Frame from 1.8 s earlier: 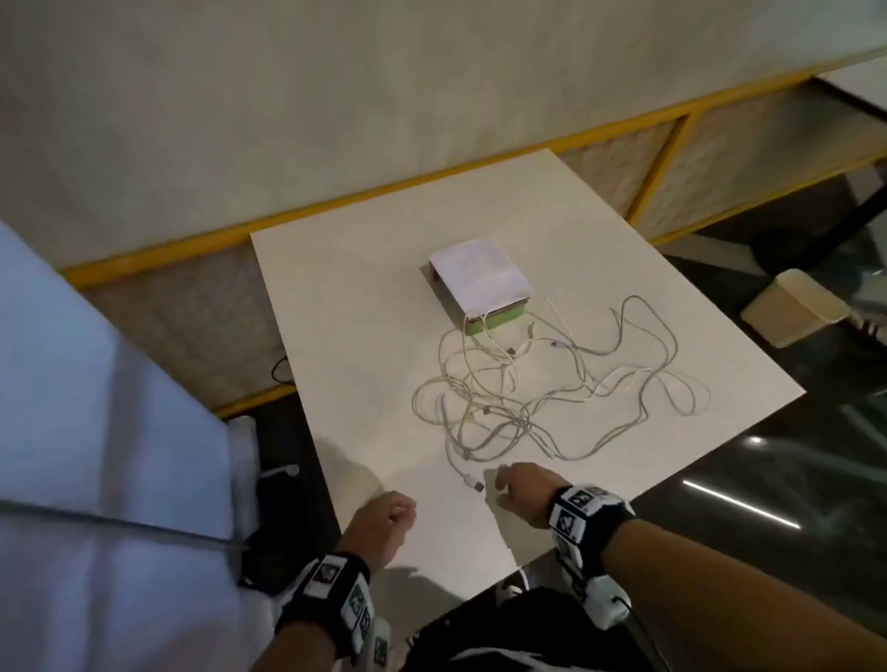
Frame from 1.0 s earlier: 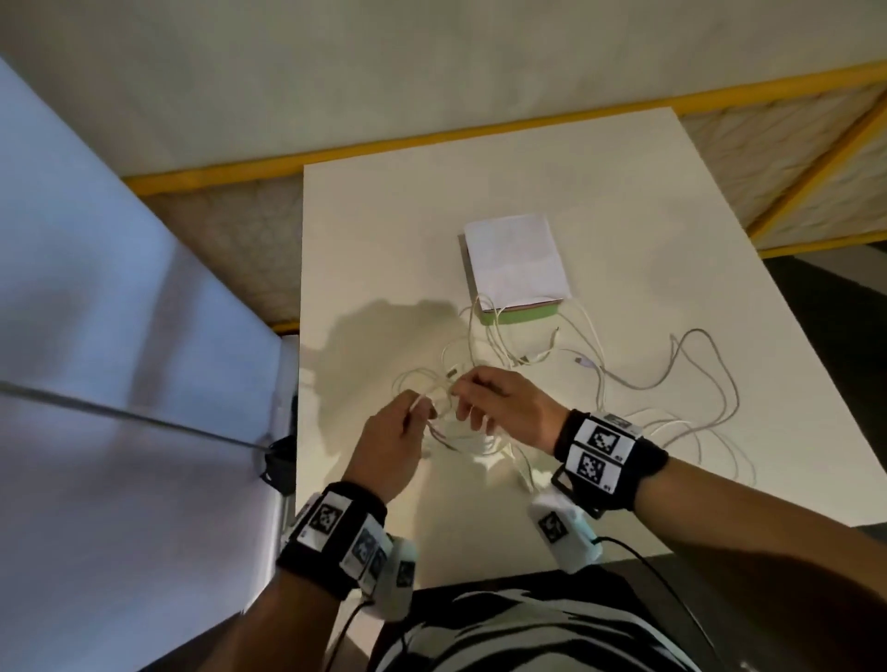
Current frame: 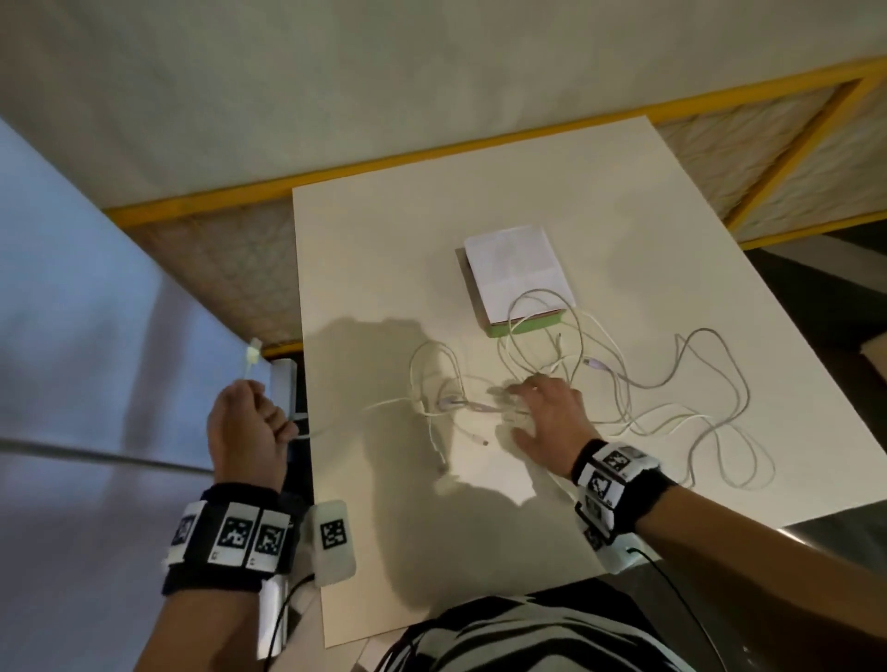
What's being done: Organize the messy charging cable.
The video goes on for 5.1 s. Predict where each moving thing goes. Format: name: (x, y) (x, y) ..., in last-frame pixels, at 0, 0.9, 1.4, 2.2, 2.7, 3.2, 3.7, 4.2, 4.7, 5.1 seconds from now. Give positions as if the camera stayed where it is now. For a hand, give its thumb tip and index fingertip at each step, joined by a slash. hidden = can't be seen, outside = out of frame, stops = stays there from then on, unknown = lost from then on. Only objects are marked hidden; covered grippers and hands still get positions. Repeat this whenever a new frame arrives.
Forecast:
bunch of white charging cables: (534, 381) (536, 384) (539, 378) (538, 405) (551, 441) (545, 426) (534, 396) (539, 411) (557, 418) (565, 396)
left hand: (251, 394)/(259, 397) (425, 363)/(427, 400) (236, 307)/(254, 324) (335, 374)/(353, 385) (233, 453)/(251, 464) (320, 470)/(313, 489) (314, 451)/(323, 471) (355, 392)/(374, 409) (312, 392)/(332, 411) (352, 397)/(338, 420)
right hand: (514, 430)/(508, 394) (416, 390)/(411, 408) (493, 401)/(495, 416) (548, 379)/(532, 367) (693, 491)/(719, 502) (620, 432)/(600, 393) (438, 375)/(441, 374) (388, 462)/(382, 454) (455, 461)/(457, 460) (465, 419)/(470, 418)

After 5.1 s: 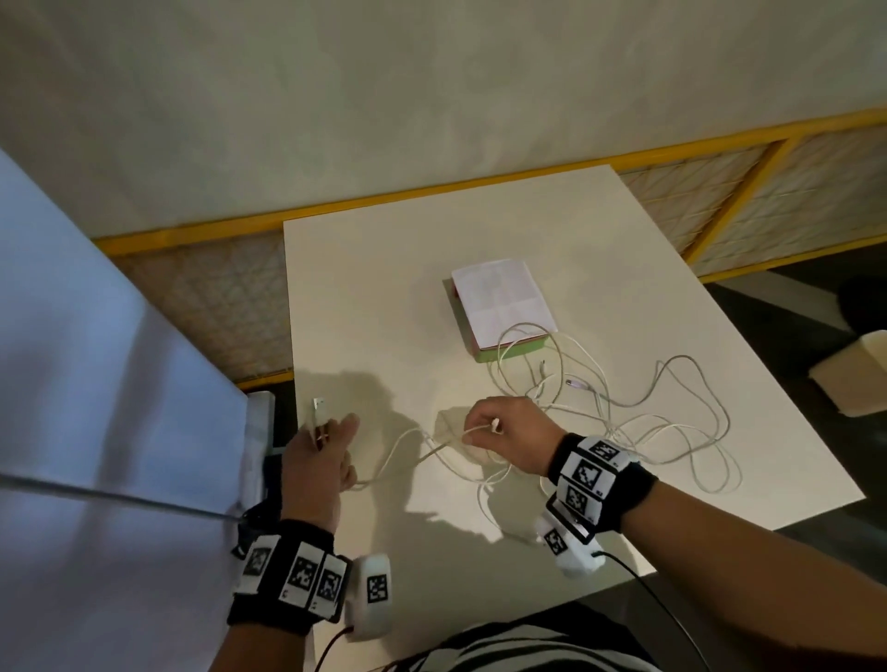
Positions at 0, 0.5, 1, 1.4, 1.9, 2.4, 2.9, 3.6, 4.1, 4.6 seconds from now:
bunch of white charging cables: (554, 416) (558, 427) (555, 427) (536, 431) (527, 433) (504, 438) (533, 432) (520, 451) (522, 431) (509, 439)
left hand: (354, 419)/(341, 441) (441, 445)/(423, 461) (454, 451)/(451, 459) (352, 389)/(368, 395) (296, 378)/(312, 376) (259, 413)/(268, 411) (262, 417)/(267, 416) (229, 452)/(218, 493) (133, 421)/(127, 474) (138, 427)/(110, 473)
right hand: (464, 439)/(469, 437) (475, 441)/(478, 435) (470, 451)/(451, 423) (461, 448)/(453, 442) (507, 498)/(465, 468) (529, 345)/(529, 341) (590, 258)/(590, 247) (637, 482)/(596, 414) (372, 447)/(386, 466) (456, 441)/(461, 440)

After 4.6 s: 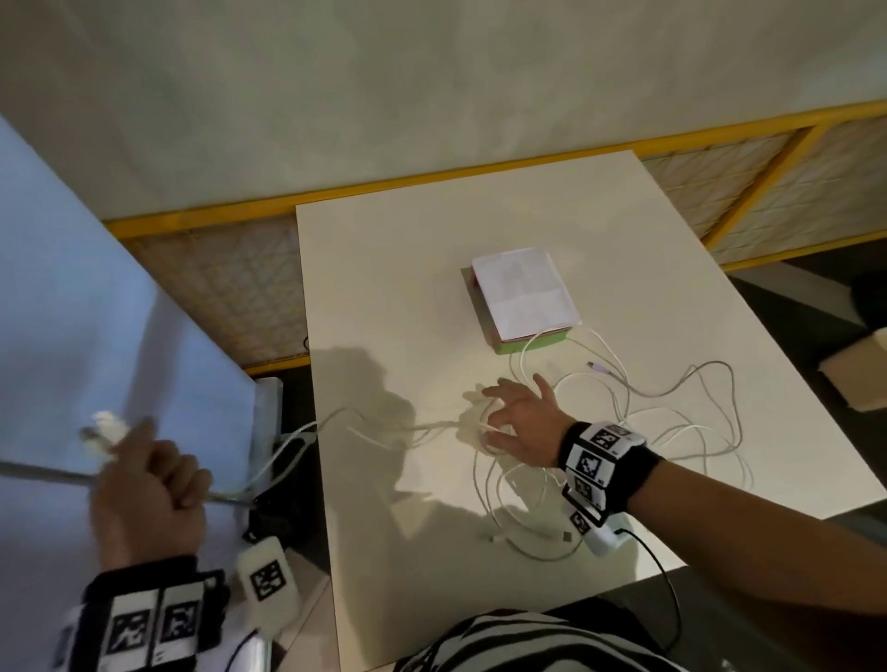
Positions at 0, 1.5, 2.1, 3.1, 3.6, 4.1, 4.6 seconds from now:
bunch of white charging cables: (541, 436) (538, 439) (541, 437) (552, 427) (545, 413) (538, 416) (553, 427)
left hand: (166, 422)/(139, 469) (287, 364)/(314, 391) (412, 398)/(430, 426) (486, 403)/(481, 430) (464, 403)/(451, 437) (426, 410)/(416, 446) (434, 358)/(473, 393)
right hand: (482, 436)/(485, 434) (525, 426)/(523, 443) (578, 379)/(570, 388) (579, 416)/(583, 415) (599, 381)/(602, 393) (628, 313)/(621, 302) (453, 384)/(459, 372)

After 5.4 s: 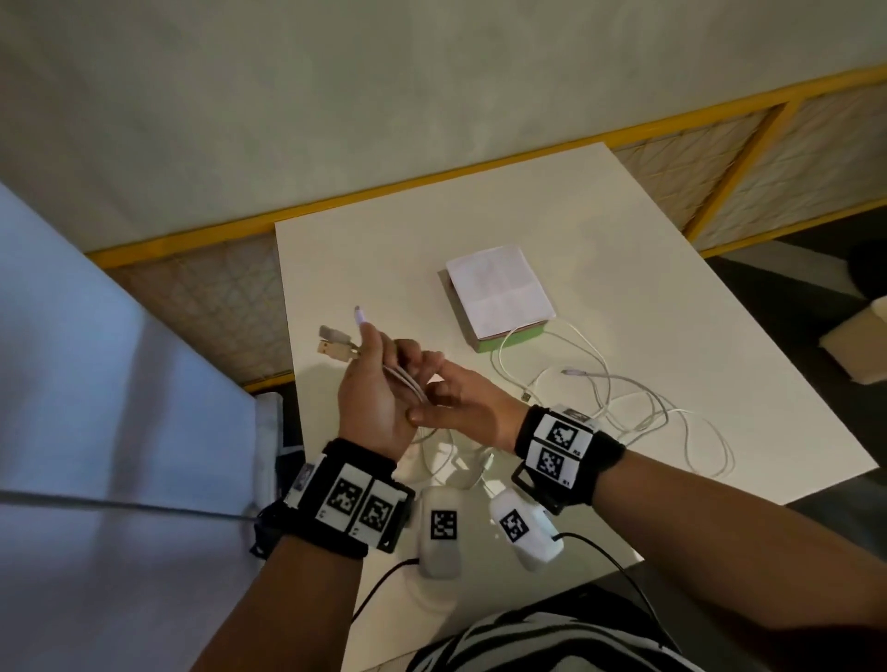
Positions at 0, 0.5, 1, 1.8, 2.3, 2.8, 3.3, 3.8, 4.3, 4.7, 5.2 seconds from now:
bunch of white charging cables: (506, 423) (485, 437) (500, 414) (516, 405) (498, 404) (504, 419) (540, 467) (543, 463) (534, 464) (533, 468) (542, 463)
right hand: (407, 417)/(396, 380) (479, 449)/(495, 458) (487, 384)/(491, 389) (513, 414)/(529, 413) (521, 385)/(532, 329) (470, 387)/(484, 410) (629, 433)/(669, 449) (622, 401)/(602, 385) (588, 371)/(579, 364) (582, 336)/(575, 340) (474, 445)/(458, 436)

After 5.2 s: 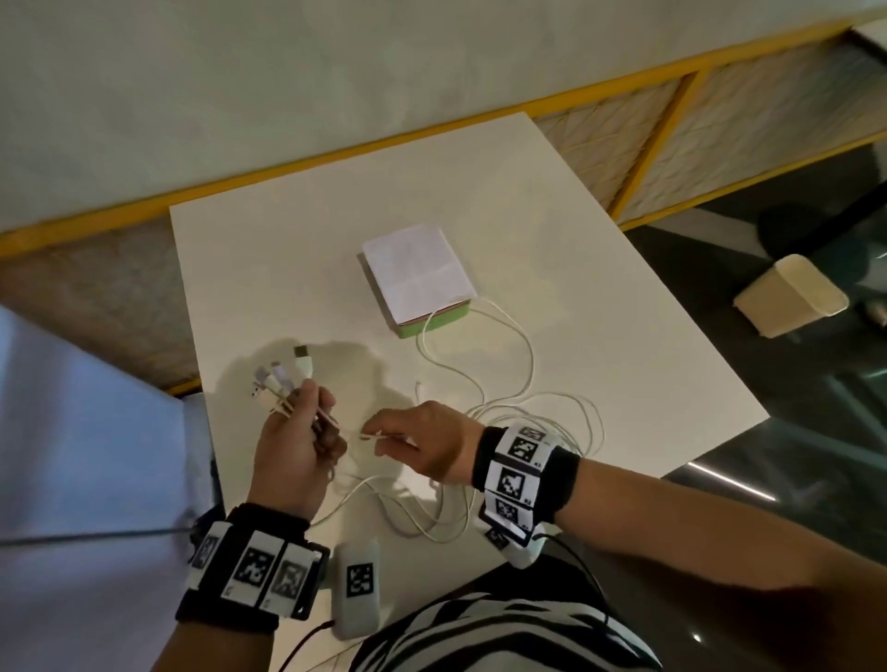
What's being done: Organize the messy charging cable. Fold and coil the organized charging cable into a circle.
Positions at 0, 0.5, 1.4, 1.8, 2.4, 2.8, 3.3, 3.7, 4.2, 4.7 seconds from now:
bunch of white charging cables: (450, 450) (455, 460) (441, 459) (438, 468) (428, 452) (424, 448) (392, 443) (391, 445) (399, 427) (379, 422)
left hand: (306, 379)/(330, 399) (202, 408)/(221, 428) (178, 419)/(200, 441) (198, 417)/(217, 439) (211, 413)/(230, 438) (299, 372)/(300, 392) (318, 353)/(331, 389) (296, 368)/(310, 375) (215, 350)/(242, 372) (100, 382)/(83, 432)
right hand: (381, 439)/(366, 430) (566, 433)/(584, 446) (479, 476)/(476, 476) (483, 484)/(486, 467) (483, 431)/(473, 422) (414, 387)/(408, 390) (327, 363)/(338, 376) (310, 384)/(316, 376) (310, 429)/(301, 443) (393, 423)/(425, 431)

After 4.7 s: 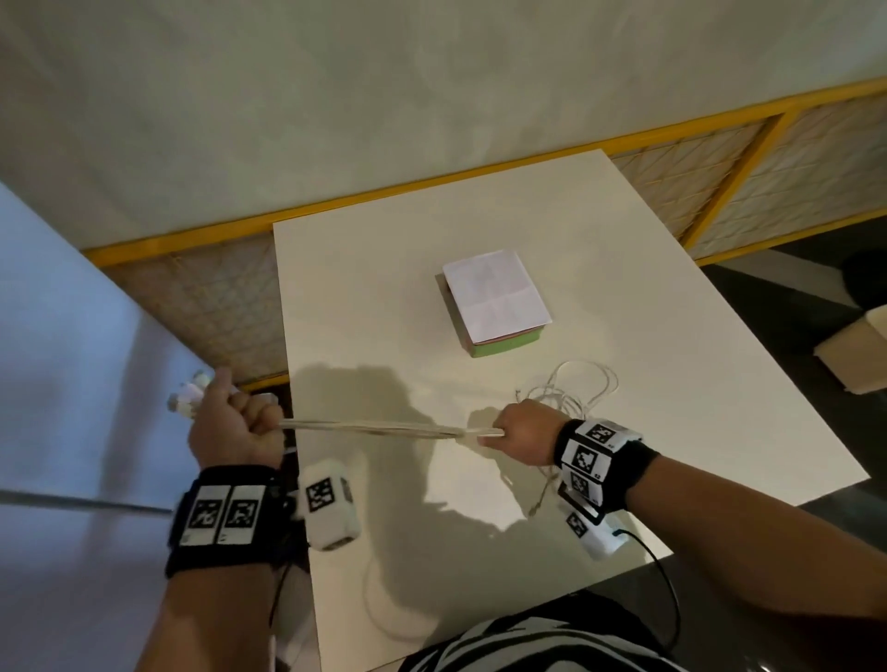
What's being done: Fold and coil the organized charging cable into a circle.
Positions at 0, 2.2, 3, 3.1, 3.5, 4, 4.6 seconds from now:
right hand: (475, 435)/(504, 447) (635, 409)/(631, 418) (651, 401)/(631, 397) (623, 435)/(594, 422) (611, 537)/(587, 497) (648, 488)/(632, 486) (630, 466)/(615, 449)

